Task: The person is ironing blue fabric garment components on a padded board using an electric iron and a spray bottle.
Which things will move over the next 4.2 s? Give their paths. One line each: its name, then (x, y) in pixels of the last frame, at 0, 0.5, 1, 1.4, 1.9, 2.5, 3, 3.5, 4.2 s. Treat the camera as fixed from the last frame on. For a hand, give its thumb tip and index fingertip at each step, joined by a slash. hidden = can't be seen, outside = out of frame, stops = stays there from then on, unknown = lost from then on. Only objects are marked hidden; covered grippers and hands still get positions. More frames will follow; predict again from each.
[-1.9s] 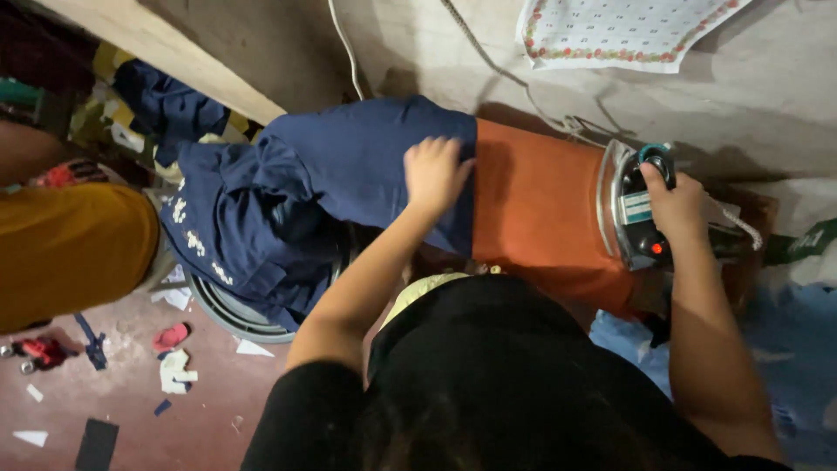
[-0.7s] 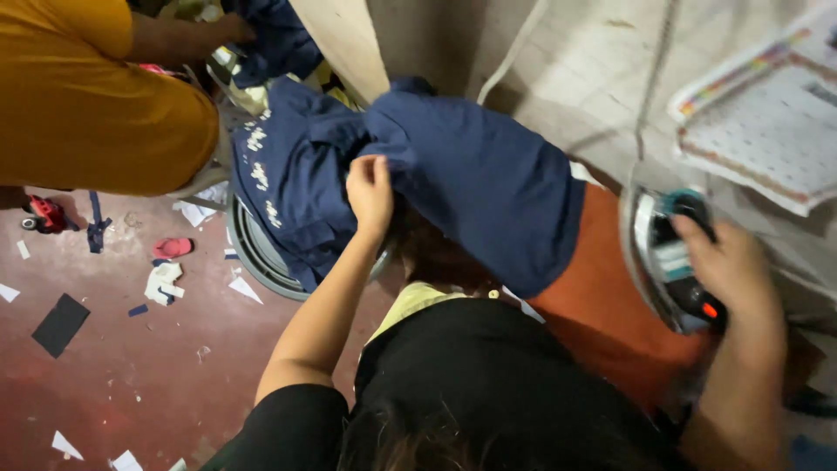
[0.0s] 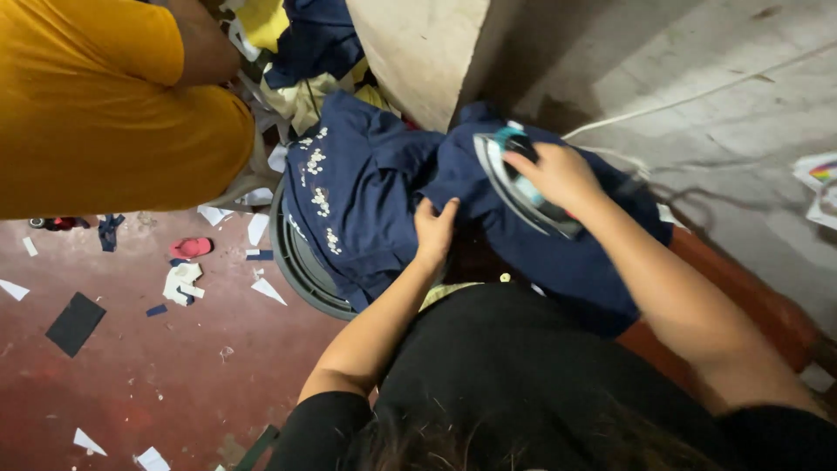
black and teal electric iron: (526, 181) (490, 163) (558, 198) (557, 195) (496, 161) (514, 181) (501, 169) (608, 251) (599, 256)
navy blue shirt with white tag: (549, 229) (543, 230) (553, 224) (549, 223) (547, 221) (552, 225) (554, 224) (547, 199) (531, 194)
left hand: (459, 198)/(452, 204) (469, 202)/(455, 211) (509, 187)/(486, 195) (504, 201)/(482, 209) (432, 200)/(423, 203) (441, 141)/(440, 147) (442, 140)/(442, 145) (458, 127)/(447, 135) (462, 134)/(449, 117)
right hand: (504, 156)/(528, 168) (472, 144)/(498, 151) (550, 175)/(575, 195) (556, 176)/(579, 192) (477, 140)/(503, 150) (501, 163)/(524, 176) (495, 151)/(518, 162) (612, 236)/(624, 250) (600, 245)/(615, 254)

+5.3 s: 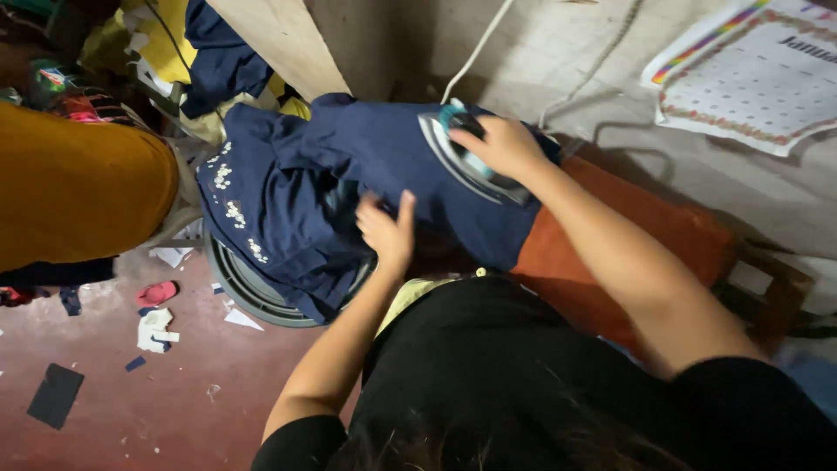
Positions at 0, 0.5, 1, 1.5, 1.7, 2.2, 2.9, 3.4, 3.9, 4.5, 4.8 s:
black and teal electric iron: (471, 154) (539, 219) (544, 178) (534, 220) (500, 210) (664, 247) (747, 318) (736, 318) stops
navy blue shirt with white tag: (425, 170) (434, 167) (437, 162) (433, 165) (434, 160) (450, 170) (461, 184) (460, 180) (466, 183) (472, 186) (499, 197)
left hand: (411, 195)/(374, 196) (475, 235)/(446, 228) (474, 232)/(447, 229) (472, 236)/(446, 233) (472, 234)/(445, 230) (499, 245)/(473, 227) (550, 293)/(552, 294) (354, 101)/(344, 103) (320, 101)/(313, 104) (346, 132)/(341, 137) (383, 142)/(364, 155)
right hand: (451, 132)/(479, 147) (522, 211)/(550, 211) (532, 150)/(553, 161) (520, 203)/(546, 209) (479, 199)/(501, 203) (658, 215)/(670, 225) (764, 278)/(755, 309) (619, 201)/(628, 205) (615, 175)/(622, 172) (617, 156)/(618, 157) (654, 203)/(657, 208)

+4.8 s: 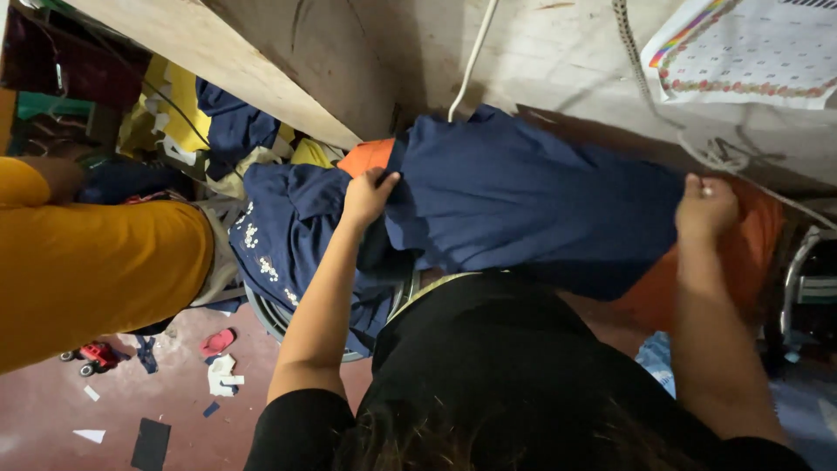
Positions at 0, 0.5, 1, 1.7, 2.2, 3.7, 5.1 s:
navy blue shirt with white tag: (523, 203) (514, 203) (513, 199) (513, 199) (513, 199) (511, 191) (500, 190)
red spray bottle with black nozzle: (774, 358) (774, 358) (768, 362) (655, 274) (499, 213) (482, 208) (716, 352)
left hand: (396, 174)/(381, 190) (375, 149)/(358, 149) (411, 166)/(381, 139) (356, 172)/(336, 139) (357, 162)/(357, 153) (411, 238)/(401, 230) (575, 285)/(567, 286)
right hand: (694, 175)/(698, 180) (652, 197)/(689, 174) (740, 343)/(798, 354) (653, 247)/(651, 227) (451, 184)/(466, 192) (441, 179)/(448, 185) (739, 324)/(758, 315)

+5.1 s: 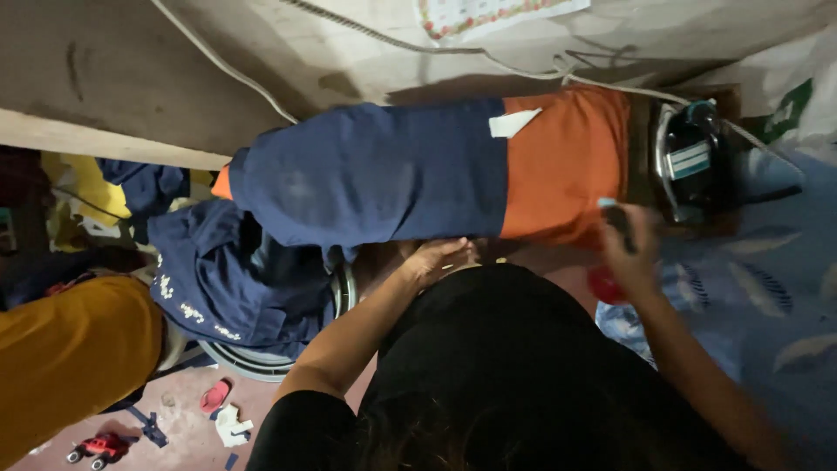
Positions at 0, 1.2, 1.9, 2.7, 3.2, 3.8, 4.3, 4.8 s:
black and teal electric iron: (693, 160) (730, 164) (267, 179) (312, 205) (279, 180) (260, 180) (467, 155) (297, 161)
navy blue shirt with white tag: (373, 174) (393, 177) (404, 163) (394, 169) (395, 167) (402, 164) (395, 169) (401, 176)
red spray bottle with black nozzle: (612, 259) (665, 242) stops
left hand: (468, 239)/(470, 242) (337, 277)/(342, 269) (256, 180)/(261, 187) (254, 182)/(259, 188) (252, 182)/(257, 187) (257, 180)/(262, 185) (255, 179)/(261, 185) (249, 172)/(249, 181)
right hand: (604, 227)/(616, 215) (708, 113)/(725, 141) (233, 176)/(259, 162) (279, 199)/(303, 190) (250, 172)/(279, 158) (229, 168)/(256, 162) (449, 116)/(470, 136) (267, 148)/(300, 147)

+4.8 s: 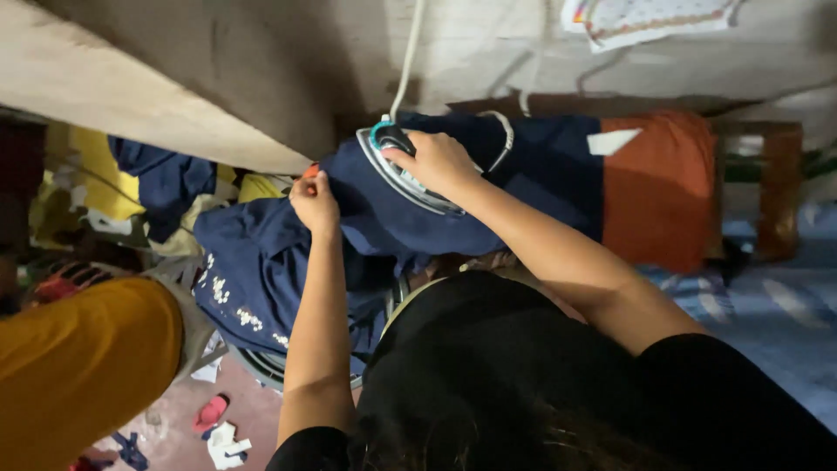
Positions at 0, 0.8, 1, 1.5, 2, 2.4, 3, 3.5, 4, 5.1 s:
black and teal electric iron: (405, 165) (601, 173) (618, 174) (572, 193) (580, 187) (515, 178) (566, 193) (560, 176) (455, 181) (449, 158)
navy blue shirt with white tag: (464, 186) (454, 184) (450, 182) (449, 181) (447, 178) (447, 180) (447, 180) (448, 181) (436, 189) (445, 190)
left hand: (320, 173)/(317, 182) (310, 171)/(309, 177) (309, 171)/(308, 179) (310, 172)/(308, 178) (309, 172)/(305, 176) (309, 171)/(303, 175) (309, 171)/(307, 178) (312, 171)/(308, 176) (299, 206)/(298, 211) (299, 176)/(304, 177)
right hand: (390, 150)/(414, 151) (604, 136)/(610, 153) (618, 133)/(624, 151) (562, 177)/(576, 195) (567, 176)/(577, 191) (498, 171)/(518, 177) (555, 183)/(570, 196) (554, 152)/(567, 169) (448, 170)/(472, 170) (439, 137)/(463, 147)

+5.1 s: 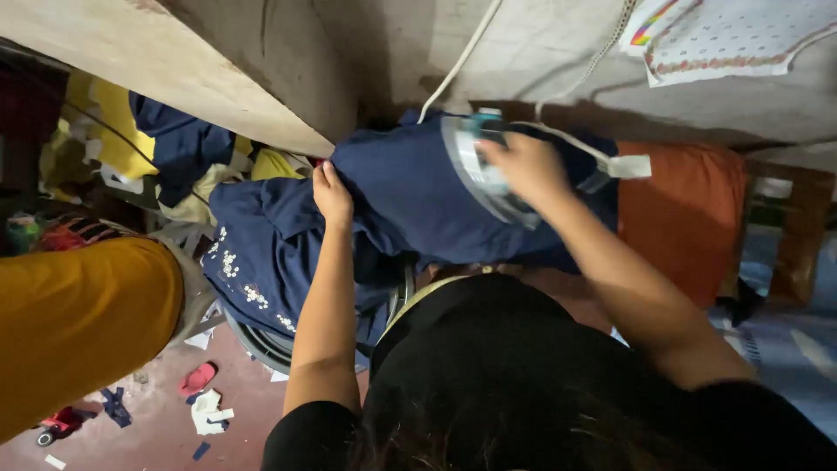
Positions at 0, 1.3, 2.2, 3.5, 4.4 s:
black and teal electric iron: (489, 167) (559, 220) (806, 243) (779, 245) (779, 245)
left hand: (324, 160)/(328, 162) (313, 156)/(309, 167) (310, 200)/(311, 205) (311, 179)/(309, 192) (322, 177)/(325, 179)
right hand: (478, 143)/(499, 156) (542, 214)/(563, 215) (797, 197)/(802, 231) (609, 154)/(618, 156) (616, 150)/(620, 142)

